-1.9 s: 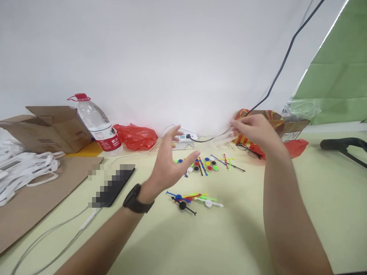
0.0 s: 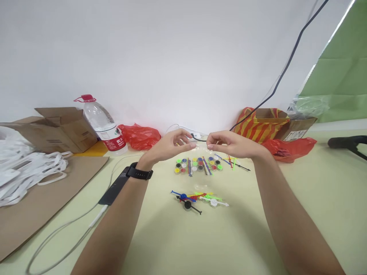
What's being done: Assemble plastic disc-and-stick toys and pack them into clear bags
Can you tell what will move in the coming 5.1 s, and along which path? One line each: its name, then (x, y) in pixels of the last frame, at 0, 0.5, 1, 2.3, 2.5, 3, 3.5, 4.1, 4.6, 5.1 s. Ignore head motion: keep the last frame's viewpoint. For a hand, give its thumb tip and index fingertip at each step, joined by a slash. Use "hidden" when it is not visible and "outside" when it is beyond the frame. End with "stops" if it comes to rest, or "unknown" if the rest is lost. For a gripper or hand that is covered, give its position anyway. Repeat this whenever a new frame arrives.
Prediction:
clear plastic bag: (198, 164) (194, 137) (195, 174) (206, 162) (206, 162) (207, 150) (208, 154) (198, 165) (198, 169) (204, 159)
left hand: (196, 147)/(194, 141) (183, 125)/(182, 133) (182, 136)/(197, 155) (209, 160)/(208, 160) (208, 157)/(206, 158) (196, 131)/(194, 134) (201, 163)/(205, 160) (218, 213)/(221, 179) (226, 209)/(197, 190) (212, 179)/(212, 179)
right hand: (208, 149)/(212, 152) (209, 148)/(205, 137) (209, 156)/(201, 150) (208, 149)/(195, 138) (206, 145)/(196, 134) (224, 140)/(188, 135) (214, 171)/(189, 144) (210, 189)/(182, 162) (205, 190)/(180, 170) (207, 178)/(188, 159)

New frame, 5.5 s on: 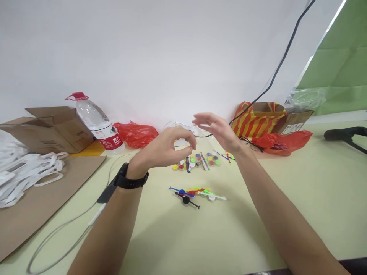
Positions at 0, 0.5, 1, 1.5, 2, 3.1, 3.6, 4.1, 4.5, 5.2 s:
clear plastic bag: (201, 151) (183, 170) (186, 156) (171, 129) (173, 133) (181, 149) (176, 151) (176, 150) (175, 150) (179, 153)
blue disc-and-stick toy: (182, 192) (182, 192) (182, 192) (182, 192) (173, 185) (187, 152) (175, 158) (175, 158) (174, 159) hidden
green disc-and-stick toy: (206, 193) (206, 193) (206, 193) (206, 193) (206, 193) (206, 193) (206, 193) (206, 193) (200, 177) (202, 127)
left hand: (191, 148)/(197, 152) (183, 144)/(185, 151) (189, 166)/(203, 137) (168, 142)/(176, 129) (171, 144)/(175, 133) (184, 153)/(193, 148) (179, 153)/(186, 150) (179, 152)/(186, 148) (178, 151)/(186, 148) (182, 151)/(191, 149)
right hand: (210, 126)/(196, 117) (206, 163)/(207, 154) (197, 151)/(199, 154) (186, 133)/(191, 135) (177, 188)/(167, 187) (201, 136)/(198, 135) (201, 169)/(199, 171) (198, 195)/(198, 188) (202, 171)/(203, 171) (216, 120)/(218, 123)

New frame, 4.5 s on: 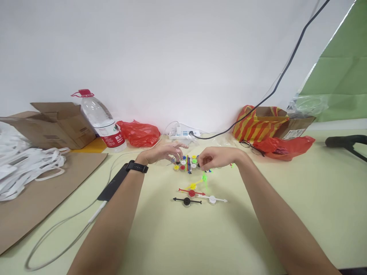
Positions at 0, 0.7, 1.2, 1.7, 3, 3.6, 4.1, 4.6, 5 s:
clear plastic bag: (178, 150) (181, 153) (182, 152) (180, 147) (182, 153) (183, 154) (182, 151) (184, 153) (184, 155)
green disc-and-stick toy: (204, 178) (209, 128) (184, 155) (179, 153) (181, 158) hidden hidden hidden hidden
yellow disc-and-stick toy: (193, 186) (193, 186) (193, 186) (193, 186) (188, 147) (180, 158) (178, 156) (181, 158) (182, 160)
red disc-and-stick toy: (192, 192) (192, 192) (192, 192) (192, 192) (192, 192) (192, 192) (193, 185) (208, 130) (189, 150)
left hand: (181, 151)/(188, 149) (185, 151)/(193, 150) (186, 151)/(193, 148) (182, 144)/(189, 142) (187, 151)/(195, 147) (185, 150)/(193, 147) (181, 144)/(191, 144) (185, 145)/(195, 147) (187, 146)/(196, 146)
right hand: (204, 172)/(205, 172) (220, 122)/(222, 125) (204, 135)/(204, 138) (199, 180)/(197, 178) (195, 136)/(193, 143) (207, 173)/(207, 174) (190, 185)/(192, 184) (215, 123)/(214, 128) (193, 135)/(189, 144)

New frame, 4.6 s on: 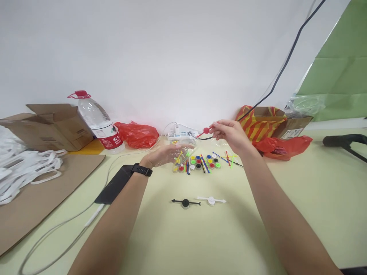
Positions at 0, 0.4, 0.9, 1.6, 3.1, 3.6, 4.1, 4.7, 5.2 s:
clear plastic bag: (182, 154) (182, 157) (183, 151) (173, 143) (187, 172) stops
green disc-and-stick toy: hidden hidden hidden (166, 138) (184, 168) (187, 172) (184, 169) stops
yellow disc-and-stick toy: (179, 160) (180, 161) (181, 157) (174, 141) (192, 174) stops
red disc-and-stick toy: (206, 131) (187, 151) (181, 160) (167, 139) (185, 176) hidden hidden (184, 177) (184, 177)
black disc-and-stick toy: (185, 202) (185, 202) (185, 202) (185, 202) (196, 173) hidden hidden (196, 175) (195, 175)
white disc-and-stick toy: (211, 201) (211, 201) (211, 201) (211, 201) (211, 201) (201, 196) (188, 189) (190, 163) (191, 165)
left hand: (183, 146)/(193, 148) (186, 147)/(194, 147) (178, 134)/(193, 146) (186, 148)/(183, 143) (197, 182)/(192, 179) (198, 183)/(198, 172) (196, 181)/(193, 176) (199, 182)/(193, 171) (198, 180)/(192, 175)
right hand: (213, 124)/(212, 129) (191, 136)/(187, 145) (198, 139)/(191, 131) (206, 153)/(205, 154) (194, 166)/(198, 172) unknown

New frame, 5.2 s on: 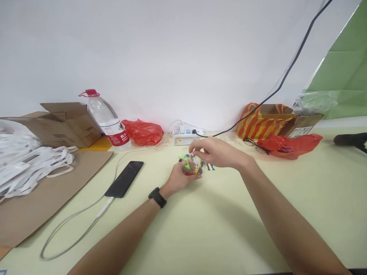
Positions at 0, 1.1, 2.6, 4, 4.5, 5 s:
clear plastic bag: (193, 166) (198, 168) (202, 186) (203, 193) (204, 189) (202, 186)
green disc-and-stick toy: (188, 166) (192, 168) (194, 187) (194, 191) (195, 189) (194, 187)
yellow disc-and-stick toy: (196, 171) (193, 174) (202, 196) (204, 202) (205, 198) (204, 195)
red disc-and-stick toy: (189, 173) hidden (196, 196) (197, 201) (198, 198) (197, 196)
black disc-and-stick toy: (200, 171) (206, 173) (210, 191) (210, 196) (211, 192) (210, 190)
left hand: (204, 176)/(197, 171) (208, 179)/(205, 166) (198, 166)/(196, 163) (202, 171)/(200, 168) (197, 169)/(196, 167) (196, 167)/(196, 166)
right hand: (199, 152)/(194, 157) (209, 166)/(214, 143) (209, 166)/(206, 164) (206, 170)/(205, 174) (210, 169)/(207, 166) (213, 169)/(208, 168)

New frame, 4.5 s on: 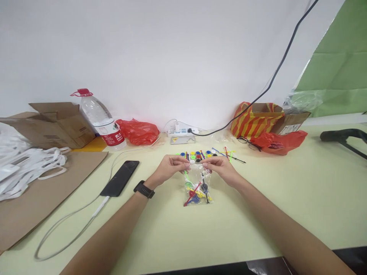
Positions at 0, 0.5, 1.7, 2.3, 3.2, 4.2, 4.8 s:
clear plastic bag: (198, 186) (196, 183) (196, 183) (197, 182) (196, 181) (195, 185) (252, 176)
blue disc-and-stick toy: (196, 199) (194, 196) (193, 195) (194, 193) (193, 190) (192, 194) hidden
green disc-and-stick toy: (189, 186) (188, 184) (188, 183) (189, 180) (188, 179) (189, 182) (245, 168)
yellow disc-and-stick toy: (200, 194) (198, 192) (197, 190) (198, 189) (197, 186) (197, 190) (251, 179)
red disc-and-stick toy: (192, 194) (191, 192) (190, 191) (192, 189) (190, 186) (190, 189) (245, 176)
black disc-and-stick toy: (205, 188) (204, 186) (202, 185) (204, 183) (202, 180) (203, 184) (258, 179)
left hand: (191, 167)/(191, 165) (190, 165)/(190, 164) (192, 166)/(191, 164) (194, 167)/(193, 162) (190, 166)/(190, 166) (197, 170)/(198, 173) (197, 173)/(195, 175)
right hand: (204, 166)/(201, 164) (207, 166)/(202, 165) (203, 166)/(201, 165) (202, 168)/(200, 163) (207, 165)/(202, 165) (199, 169)/(200, 174) (265, 172)/(264, 172)

